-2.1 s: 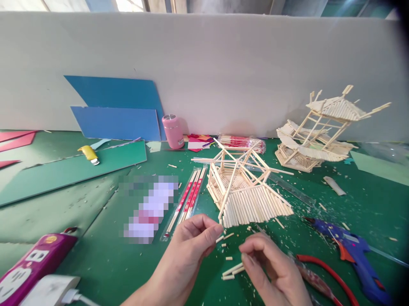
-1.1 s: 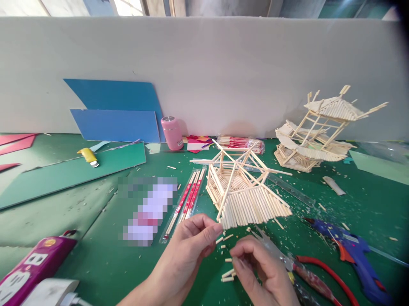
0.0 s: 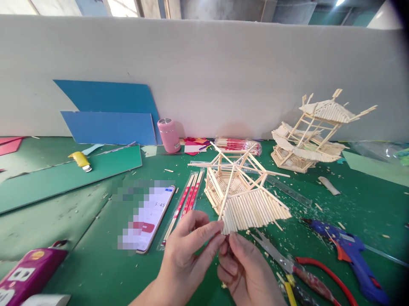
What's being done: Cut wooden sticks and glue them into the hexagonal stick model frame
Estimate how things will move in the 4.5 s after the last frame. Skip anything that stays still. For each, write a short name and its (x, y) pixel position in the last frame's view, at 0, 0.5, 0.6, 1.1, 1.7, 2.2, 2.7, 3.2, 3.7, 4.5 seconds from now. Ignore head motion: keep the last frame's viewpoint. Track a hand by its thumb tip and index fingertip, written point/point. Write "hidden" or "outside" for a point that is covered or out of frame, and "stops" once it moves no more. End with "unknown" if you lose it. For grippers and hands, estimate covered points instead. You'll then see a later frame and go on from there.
blue hot glue gun: (346, 246) (346, 246) (346, 246) (346, 246) (346, 246) (346, 246) (346, 246) (346, 246) (353, 241) (335, 196)
left hand: (215, 233)/(225, 227) (216, 234)/(222, 219) (216, 235)/(217, 213) (216, 233)/(222, 222) (217, 233)/(223, 222) (217, 234)/(221, 223) (218, 232)/(223, 223) (213, 260)/(216, 248) (240, 276)/(236, 247) (224, 263)/(223, 237)
right hand: (233, 235)/(225, 247) (232, 234)/(225, 247) (233, 233)/(223, 242) (232, 230)/(227, 248) (231, 230)/(227, 248) (231, 229)/(227, 248) (240, 246)/(226, 247) (357, 294)/(356, 274) (364, 261)/(367, 252) (340, 209)/(345, 203)

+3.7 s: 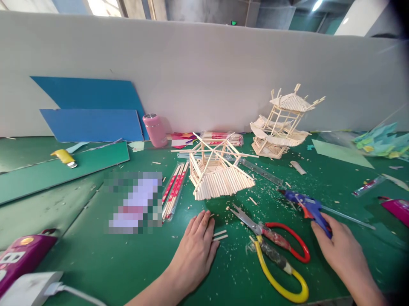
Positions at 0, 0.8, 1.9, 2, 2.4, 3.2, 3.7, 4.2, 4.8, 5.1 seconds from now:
blue hot glue gun: (309, 207) (297, 174) stops
red and yellow handled scissors: (265, 236) (265, 236) (291, 220) (297, 212) (295, 200) stops
left hand: (217, 241)/(216, 221) (203, 232)/(204, 212) (212, 225)/(217, 217) (222, 237)/(225, 219) (212, 235)/(213, 221) (194, 226)/(197, 233) (196, 230)/(196, 242) (200, 223)/(200, 228) (192, 222)/(194, 230) (177, 215)/(182, 221)
right hand: (316, 220)/(320, 215) (301, 183)/(306, 179) (301, 229)/(301, 224) (308, 221)/(309, 218) (303, 204)/(303, 198) (225, 230)/(222, 233) (226, 236)/(224, 243) (202, 230)/(204, 237) (201, 236)/(202, 243) (187, 224)/(181, 217)

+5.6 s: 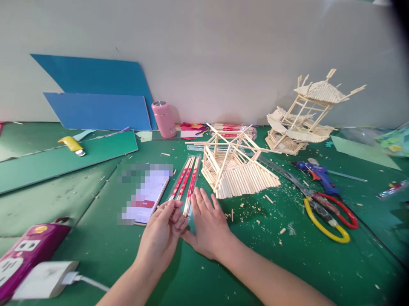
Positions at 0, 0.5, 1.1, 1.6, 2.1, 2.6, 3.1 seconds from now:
red-printed chopstick packet: (192, 185) (206, 197) (194, 186) stops
red-printed chopstick packet: (184, 184) (184, 184) (184, 184) (179, 211) (178, 215) stops
short wooden stick piece: hidden hidden hidden hidden (246, 229) (239, 237) (239, 237)
short wooden stick piece: hidden hidden hidden hidden (242, 212) (239, 212) (233, 212)
left hand: (178, 200)/(182, 206) (212, 199)/(218, 208) (212, 205)/(215, 215) (229, 216)/(235, 224) (248, 233)/(249, 221) (223, 231)/(232, 229) (224, 250)/(223, 251)
right hand: (180, 232)/(193, 195) (224, 251)/(227, 217) (237, 243)/(233, 210) (260, 181)/(261, 175) (257, 171)/(259, 167) (258, 187)/(259, 182) (235, 214)/(235, 219)

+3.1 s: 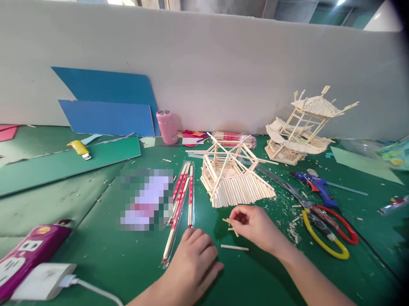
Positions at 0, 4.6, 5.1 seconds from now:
left hand: (219, 259)/(218, 261) (260, 219)/(284, 242) (279, 272)/(279, 230)

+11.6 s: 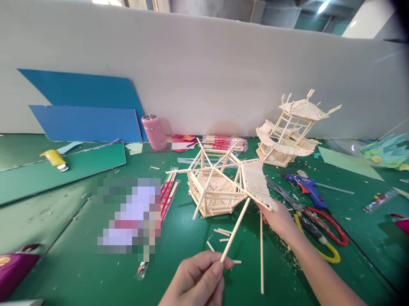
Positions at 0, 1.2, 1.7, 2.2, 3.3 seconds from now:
long wooden chopstick: hidden (228, 256) (231, 261) (233, 267) (232, 246)
right hand: (255, 200)/(257, 208) (229, 209)/(225, 221) unknown

